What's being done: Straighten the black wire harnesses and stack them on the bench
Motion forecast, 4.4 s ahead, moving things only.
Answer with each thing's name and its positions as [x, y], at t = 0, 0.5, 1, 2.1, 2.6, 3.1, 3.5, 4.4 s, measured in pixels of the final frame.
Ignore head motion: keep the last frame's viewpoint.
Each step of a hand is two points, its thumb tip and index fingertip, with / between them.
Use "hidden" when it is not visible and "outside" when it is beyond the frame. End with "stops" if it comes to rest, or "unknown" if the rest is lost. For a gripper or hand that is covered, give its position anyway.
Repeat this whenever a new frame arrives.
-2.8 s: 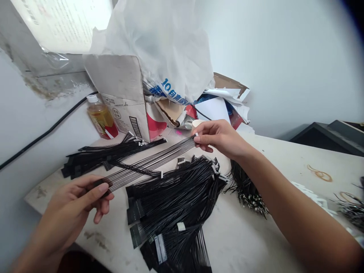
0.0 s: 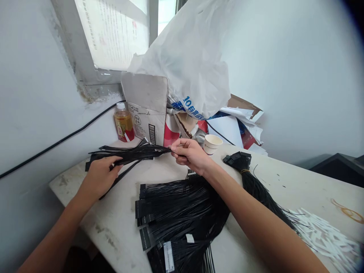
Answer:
black wire harness: [145, 153] [169, 142] [181, 144] [181, 166] [200, 155] [215, 102] [209, 129] [214, 136]
black wire harness: hidden hidden hidden [171, 219] [159, 237] [182, 202] [173, 209] [176, 205]
left hand: [121, 163]/[125, 160] [113, 168]/[113, 170] [124, 173]/[123, 163] [151, 175]/[149, 171] [164, 244]/[181, 234] [195, 196]/[190, 194] [169, 148]/[168, 152] [139, 220]/[139, 203]
right hand: [170, 145]/[177, 147] [194, 137]/[199, 137] [200, 141]/[200, 138] [218, 152]/[217, 149] [225, 144]/[227, 142] [270, 112]/[275, 117] [246, 126]/[248, 126] [247, 126]/[250, 127]

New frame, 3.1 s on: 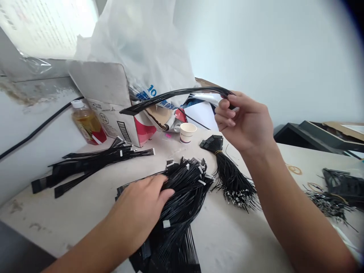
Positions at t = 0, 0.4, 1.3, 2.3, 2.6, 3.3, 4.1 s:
black wire harness: [173, 93] [173, 123] [179, 129] [153, 156] [149, 166] [148, 166] [147, 162]
black wire harness: [156, 201] [147, 210] [153, 204] [152, 213] stops
left hand: [167, 192]/[165, 191] [135, 149]/[139, 152] [114, 231]/[114, 213] [122, 181]/[129, 177] [119, 192]/[122, 188] [113, 182]/[111, 174] [108, 180]/[103, 178]
right hand: [221, 99]/[227, 103] [204, 115]/[207, 114] [205, 115]/[209, 115] [185, 134]/[186, 130] [179, 143]/[182, 141] [176, 147]/[186, 151] [180, 152]/[184, 149]

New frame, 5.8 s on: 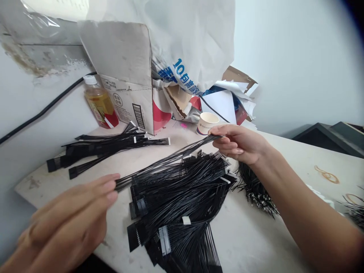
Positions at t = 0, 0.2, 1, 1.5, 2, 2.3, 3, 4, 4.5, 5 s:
black wire harness: [165, 161] [168, 155] [175, 170] [172, 170] hidden hidden hidden hidden hidden hidden
black wire harness: hidden hidden hidden hidden [105, 144] [105, 143] [168, 142] [169, 153] [171, 153] [166, 155]
right hand: [210, 134]/[221, 136] [215, 136]/[217, 135] [210, 154]/[218, 154] [192, 147]/[196, 150] [132, 145]/[130, 140] [131, 136]/[127, 130] [215, 129]/[220, 128] [212, 139]/[218, 141] [219, 138]/[219, 136] [209, 143]/[210, 136]

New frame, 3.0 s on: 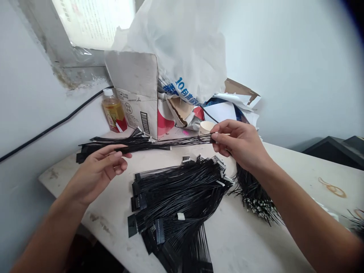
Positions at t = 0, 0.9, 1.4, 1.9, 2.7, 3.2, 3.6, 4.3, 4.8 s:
black wire harness: [168, 143] [169, 153] [170, 153] [167, 155] [168, 158] [170, 160] [171, 170] [165, 171] hidden
left hand: [126, 153]/[127, 149] [133, 164]/[130, 153] [125, 161]/[122, 156] [132, 164]/[128, 154] [127, 165]/[123, 157] [129, 168]/[127, 160] [133, 180]/[133, 176] [129, 174]/[128, 177] [109, 151]/[105, 148]
right hand: [208, 134]/[213, 133] [206, 142]/[213, 145] [212, 142]/[214, 140] [205, 146]/[206, 141] [209, 148]/[212, 146] [210, 147]/[213, 145] [211, 158]/[214, 157] [195, 152]/[200, 157] [170, 146]/[166, 145]

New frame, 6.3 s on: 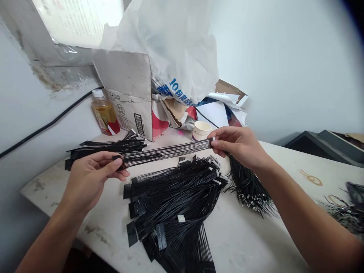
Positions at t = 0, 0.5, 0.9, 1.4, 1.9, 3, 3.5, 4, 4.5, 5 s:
black wire harness: [166, 153] [172, 155] [174, 170] [166, 178] hidden hidden hidden hidden hidden hidden
black wire harness: [128, 159] [128, 159] [128, 159] [126, 161] [125, 159] [170, 171] [164, 176] hidden hidden hidden
black wire harness: hidden hidden hidden hidden hidden hidden [110, 162] [114, 159] [104, 140] [112, 137]
left hand: [127, 160]/[121, 157] [134, 165]/[128, 161] [136, 189]/[132, 188] [97, 162]/[98, 160] [97, 162]/[95, 164] [126, 185]/[131, 175] [87, 169]/[87, 167] [88, 178]/[86, 176] [71, 153]/[62, 150] [79, 148]/[68, 146]
right hand: [209, 143]/[208, 140] [213, 144]/[212, 141] [211, 156]/[212, 155] [169, 158]/[165, 157] [162, 152]/[159, 155] [211, 156]/[213, 155] [177, 161]/[176, 163] [150, 143]/[147, 147] [154, 143]/[152, 144] [148, 164]/[136, 161]

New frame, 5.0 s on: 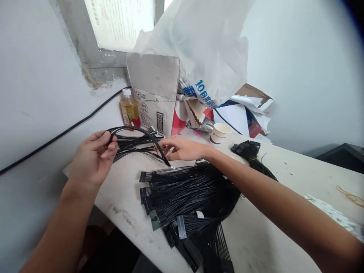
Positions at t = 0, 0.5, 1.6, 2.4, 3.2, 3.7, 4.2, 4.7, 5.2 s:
black wire harness: [139, 130] [130, 133] [119, 102] [174, 142] [188, 152] [188, 156] [191, 169] [185, 172] [185, 172]
black wire harness: hidden hidden hidden hidden [144, 143] [144, 143] [144, 143] [145, 144] [155, 135]
left hand: [112, 137]/[106, 135] [110, 144]/[100, 136] [95, 138]/[88, 134] [141, 149]/[135, 145] [144, 159]/[144, 162] [145, 163]/[137, 174] [144, 177]/[151, 187] [126, 154]/[123, 151] [128, 146]/[120, 144]
right hand: [168, 158]/[157, 154] [153, 188]/[132, 163] [162, 128]/[163, 129] [212, 139]/[215, 140] [241, 145]/[238, 148] [238, 150]/[234, 156] [238, 158]/[227, 162] [182, 140]/[175, 141] [191, 128]/[192, 130]

